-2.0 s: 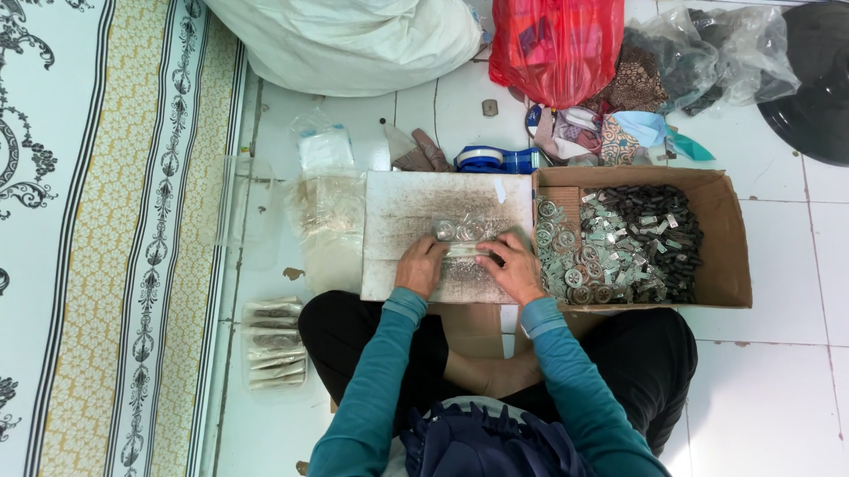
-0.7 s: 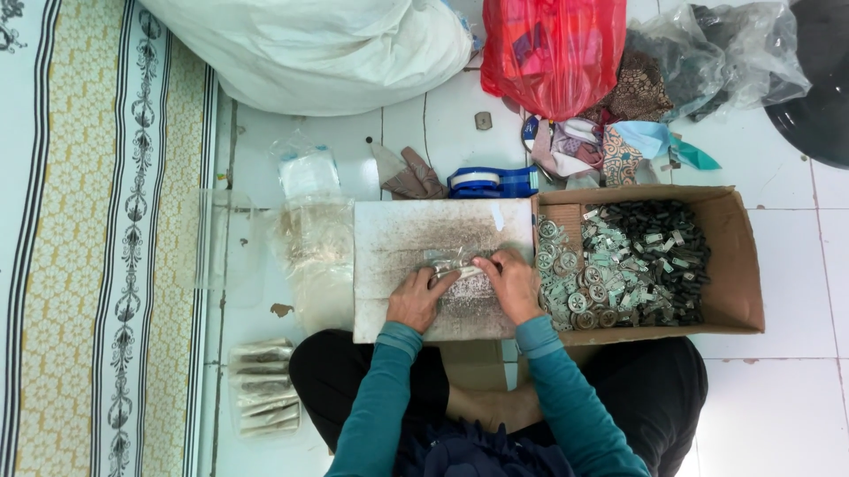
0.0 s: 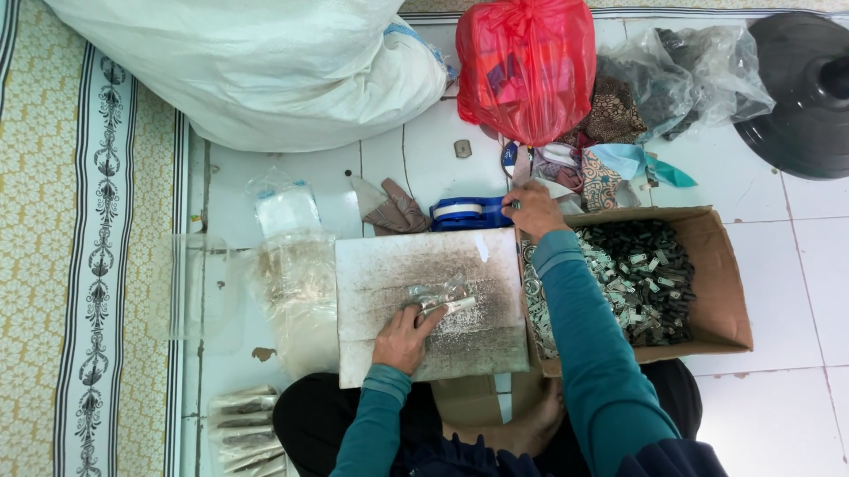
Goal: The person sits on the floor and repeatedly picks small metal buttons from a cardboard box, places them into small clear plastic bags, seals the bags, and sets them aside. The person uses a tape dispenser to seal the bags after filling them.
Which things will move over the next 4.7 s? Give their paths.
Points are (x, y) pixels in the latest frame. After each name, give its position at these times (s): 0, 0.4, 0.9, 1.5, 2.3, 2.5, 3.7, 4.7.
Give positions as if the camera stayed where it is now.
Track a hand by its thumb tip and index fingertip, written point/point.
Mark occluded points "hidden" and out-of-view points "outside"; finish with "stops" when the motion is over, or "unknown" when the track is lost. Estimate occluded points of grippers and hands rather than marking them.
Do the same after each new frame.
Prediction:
small clear packet of metal buttons: (444, 299) (443, 300) (445, 299) (445, 299) (442, 298) (442, 299) (441, 302) (354, 356)
strip of clear tape: (501, 207) (499, 204) (522, 197) (521, 201) (531, 198) (501, 225) (455, 302) hidden
left hand: (418, 319)/(439, 310) (418, 318)/(441, 309) (420, 318)/(442, 310) (419, 318)/(440, 310) (418, 318)/(440, 309) (419, 319)/(441, 309) (428, 323)/(442, 310) (335, 352)/(349, 347)
right hand: (502, 208)/(505, 206) (504, 200)/(507, 201) (527, 200)/(528, 181) (533, 197)/(530, 185) (535, 190)/(547, 159) (509, 224)/(514, 179) (458, 304)/(451, 234) (363, 365)/(362, 354)

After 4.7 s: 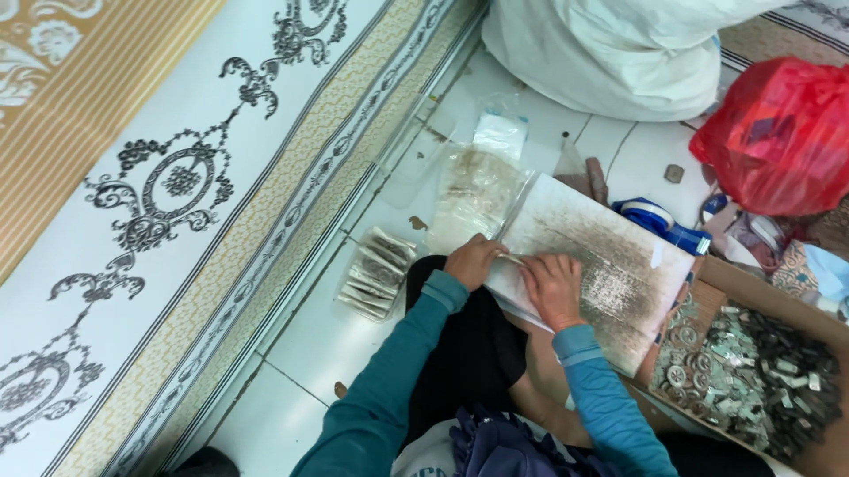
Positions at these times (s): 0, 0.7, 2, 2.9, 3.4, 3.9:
small clear packet of metal buttons: (512, 260) (376, 282) hidden hidden hidden hidden
brown cloth: (586, 183) (586, 183) (581, 180) (563, 267) (580, 271) (571, 270)
left hand: (498, 248)/(505, 253) (374, 289)/(368, 274) (548, 264)/(562, 261) (594, 269)/(592, 256) (607, 289)/(587, 258) (574, 252)/(587, 248)
right hand: (519, 268)/(524, 260) (390, 282)/(383, 273) (603, 164)/(599, 182) (629, 304)/(597, 265) (615, 312)/(591, 287) (643, 322)/(598, 285)

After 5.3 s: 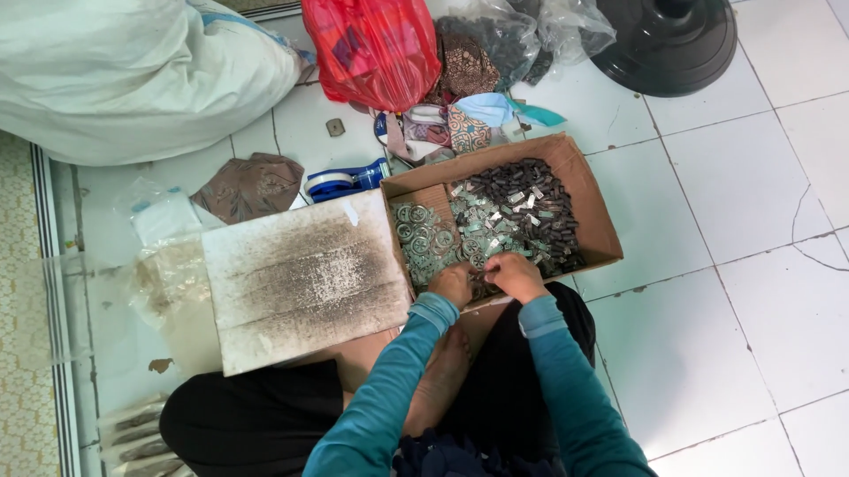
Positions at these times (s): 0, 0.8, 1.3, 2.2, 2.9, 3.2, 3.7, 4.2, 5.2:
round metal button: hidden (471, 274) (453, 266) hidden hidden hidden hidden hidden hidden
round metal button: hidden hidden hidden hidden hidden (440, 257) (343, 277) stops
left hand: (468, 279)/(474, 270) (462, 275)/(466, 263) (446, 269)/(449, 255) (368, 263)/(370, 246) (440, 274)/(444, 252) (430, 272)/(437, 252) (324, 296)/(322, 278) (450, 280)/(454, 262) (397, 280)/(397, 267)
right hand: (487, 276)/(486, 272) (476, 278)/(474, 272) (460, 268)/(460, 263) (410, 246)/(407, 239) (460, 272)/(455, 257) (441, 262)/(442, 256) (354, 280)/(350, 271) (453, 268)/(450, 257) (408, 275)/(407, 266)

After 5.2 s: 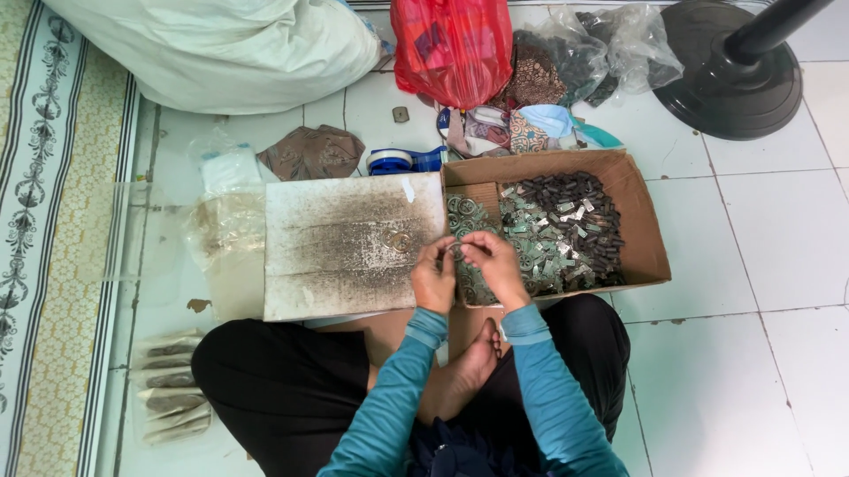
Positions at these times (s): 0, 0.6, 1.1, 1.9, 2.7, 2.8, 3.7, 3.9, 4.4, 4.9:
round metal button: (456, 250) (390, 248) (390, 248) hidden hidden hidden hidden hidden hidden hidden
round metal button: hidden hidden hidden hidden hidden hidden hidden hidden (478, 257) (408, 238)
left hand: (449, 253)/(452, 239) (424, 251)/(432, 233) (494, 287)/(495, 265) (394, 251)/(398, 234) (491, 279)/(501, 259) (489, 276)/(499, 255) (428, 254)/(438, 239) (475, 263)/(490, 248) (474, 252)/(481, 241) (401, 244)/(405, 228)
right hand: (463, 248)/(463, 240) (470, 236)/(465, 226) (511, 278)/(507, 260) (416, 249)/(410, 239) (513, 274)/(506, 261) (510, 270)/(503, 260) (466, 241)/(462, 233) (487, 265)/(483, 260) (484, 263)/(480, 260) (418, 234)/(418, 227)

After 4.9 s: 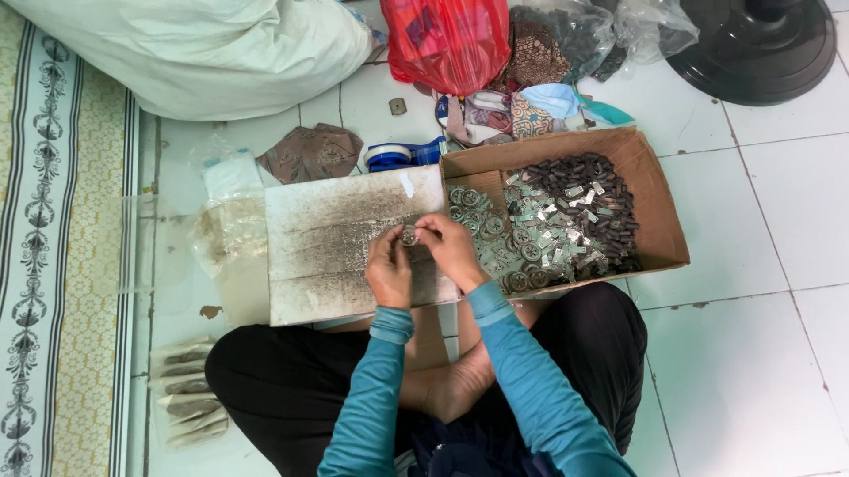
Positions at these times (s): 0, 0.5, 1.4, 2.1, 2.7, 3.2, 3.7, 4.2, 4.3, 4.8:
round metal button: (409, 236) (383, 238) (383, 238) (383, 238) (383, 238) (383, 238) (383, 238) (383, 238) hidden hidden
round metal button: hidden hidden hidden (485, 257) (465, 240) (480, 251) (479, 248) (389, 254) (390, 253) (388, 260)
left hand: (400, 243)/(403, 227) (443, 246)/(455, 231) (468, 250)/(474, 239) (468, 249)/(475, 239) (453, 252)/(456, 238) (471, 256)/(476, 246) (468, 252)/(468, 242) (379, 261)/(370, 248) (387, 259)/(381, 245) (480, 256)/(483, 245)
right hand: (417, 231)/(416, 225) (470, 238)/(468, 230) (494, 262)/(488, 246) (487, 268)/(490, 250) (461, 262)/(472, 239) (477, 275)/(488, 249) (473, 266)/(484, 244) (411, 257)/(410, 237) (443, 244)/(441, 232) (484, 256)/(486, 235)

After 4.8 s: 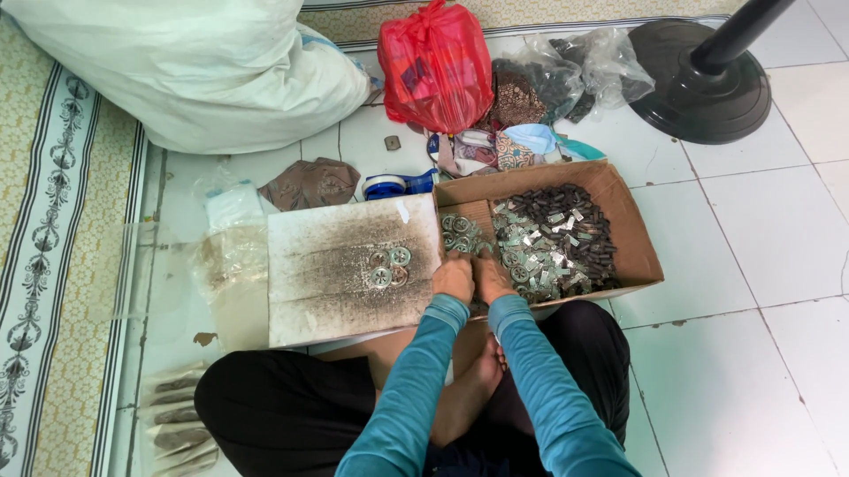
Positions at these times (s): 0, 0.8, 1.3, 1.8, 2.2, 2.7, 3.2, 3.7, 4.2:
clear plastic bag: hidden hidden hidden (230, 257) (221, 257) (214, 211) (315, 276) (313, 257) (310, 251)
left hand: (467, 272)/(469, 262) (378, 277)/(380, 256) (320, 276)/(323, 260) (236, 278)/(219, 271) (222, 273)/(220, 270) (209, 243)/(210, 245) (291, 272)/(249, 258) (351, 304)/(348, 274) (311, 279)/(317, 263)
right hand: (471, 271)/(472, 251) (411, 255)/(410, 249) (347, 266)/(340, 263) (323, 283)/(307, 277) (324, 283)/(309, 277) (305, 279)/(313, 244) (356, 283)/(364, 291) (353, 285)/(358, 292) (385, 264)/(387, 256)

